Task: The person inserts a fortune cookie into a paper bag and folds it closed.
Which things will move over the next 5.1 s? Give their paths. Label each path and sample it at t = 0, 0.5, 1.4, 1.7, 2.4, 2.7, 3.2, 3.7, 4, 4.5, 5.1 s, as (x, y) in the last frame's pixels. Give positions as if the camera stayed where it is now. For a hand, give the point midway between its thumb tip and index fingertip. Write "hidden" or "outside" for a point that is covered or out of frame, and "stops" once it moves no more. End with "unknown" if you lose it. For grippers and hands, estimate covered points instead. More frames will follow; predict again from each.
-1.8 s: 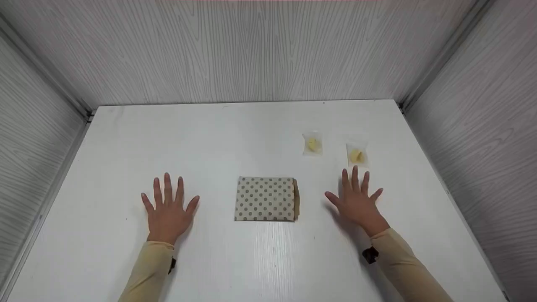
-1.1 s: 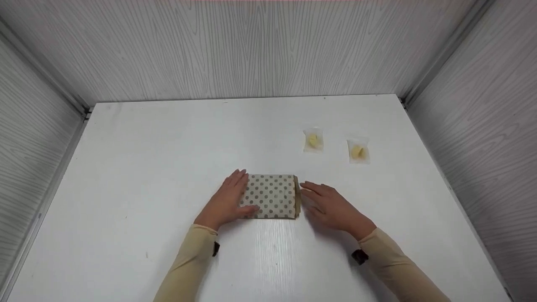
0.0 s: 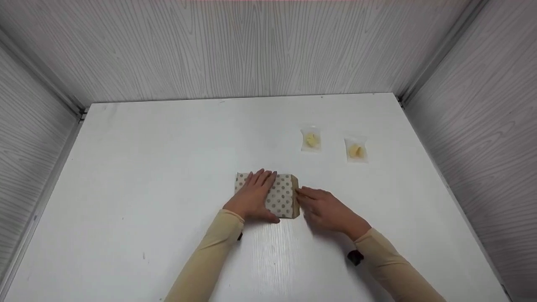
right hand: (297, 198) (296, 202) (296, 203) (294, 205) (296, 208) (297, 209) (297, 209) (299, 206) (316, 181) (356, 147) (354, 147)

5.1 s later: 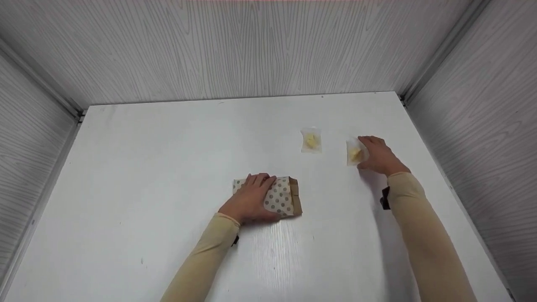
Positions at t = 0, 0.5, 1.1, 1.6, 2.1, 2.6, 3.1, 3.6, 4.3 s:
wrapped fortune cookie: (357, 154) (355, 157) (348, 165) (325, 180) (313, 195) (305, 199) (302, 199) stops
right hand: (356, 147) (355, 152) (349, 158) (326, 173) (312, 186) (304, 191) (300, 188) stops

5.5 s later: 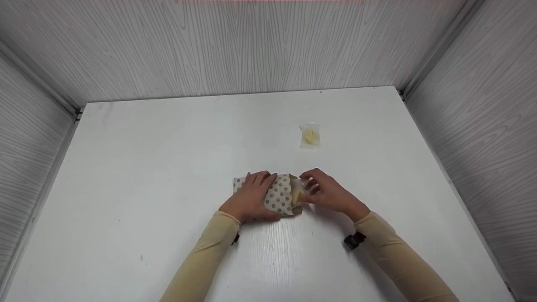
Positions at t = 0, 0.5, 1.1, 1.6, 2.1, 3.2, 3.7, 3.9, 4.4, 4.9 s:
right hand: (297, 185) (293, 184) (303, 185) (295, 192) (294, 193) (309, 174) (315, 147) (316, 140) (317, 134) (314, 131)

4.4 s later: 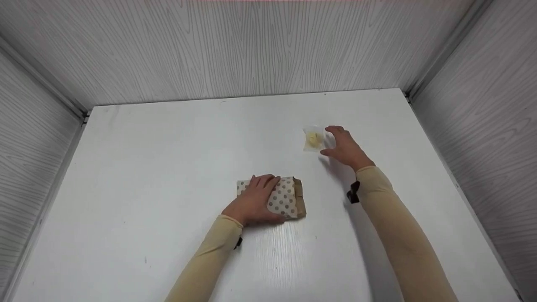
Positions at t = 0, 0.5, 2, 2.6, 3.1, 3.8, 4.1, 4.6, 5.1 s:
wrapped fortune cookie: (314, 139) (314, 139) (315, 142) (321, 151) (324, 157) (327, 168) (325, 173) (321, 183) (313, 193)
right hand: (321, 137) (318, 134) (311, 138) (315, 147) (318, 152) (322, 163) (321, 168) (316, 178) (308, 190)

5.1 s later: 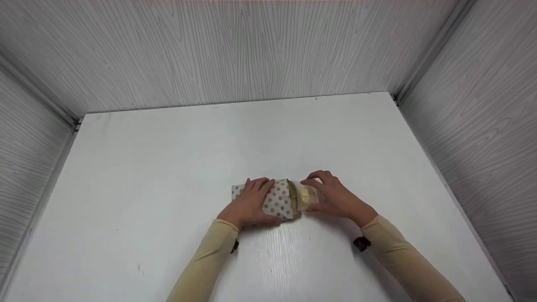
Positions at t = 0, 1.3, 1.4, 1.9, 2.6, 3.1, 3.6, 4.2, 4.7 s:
wrapped fortune cookie: (305, 195) (300, 198) (300, 198) (299, 200) (298, 201) (298, 201) (296, 202) hidden hidden
right hand: (300, 193) (295, 195) (295, 195) (292, 196) (299, 189) (311, 195) (306, 196) (299, 200) (301, 195)

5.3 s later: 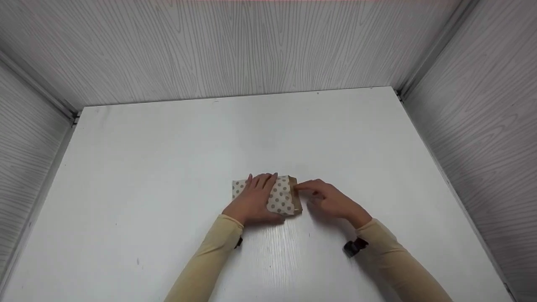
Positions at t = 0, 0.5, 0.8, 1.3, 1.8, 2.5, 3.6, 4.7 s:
polka-dot paper bag: (268, 198) (268, 200) (267, 200) (267, 200) (270, 185) (282, 168) (290, 175) (291, 181)
wrapped fortune cookie: hidden hidden hidden hidden hidden (288, 153) (291, 167) hidden
left hand: (277, 191) (276, 170) (273, 170) (271, 170) (265, 154) (260, 153) (269, 161) (266, 160)
right hand: (301, 189) (301, 190) (298, 192) (300, 190) (301, 169) (302, 158) (304, 163) (310, 164)

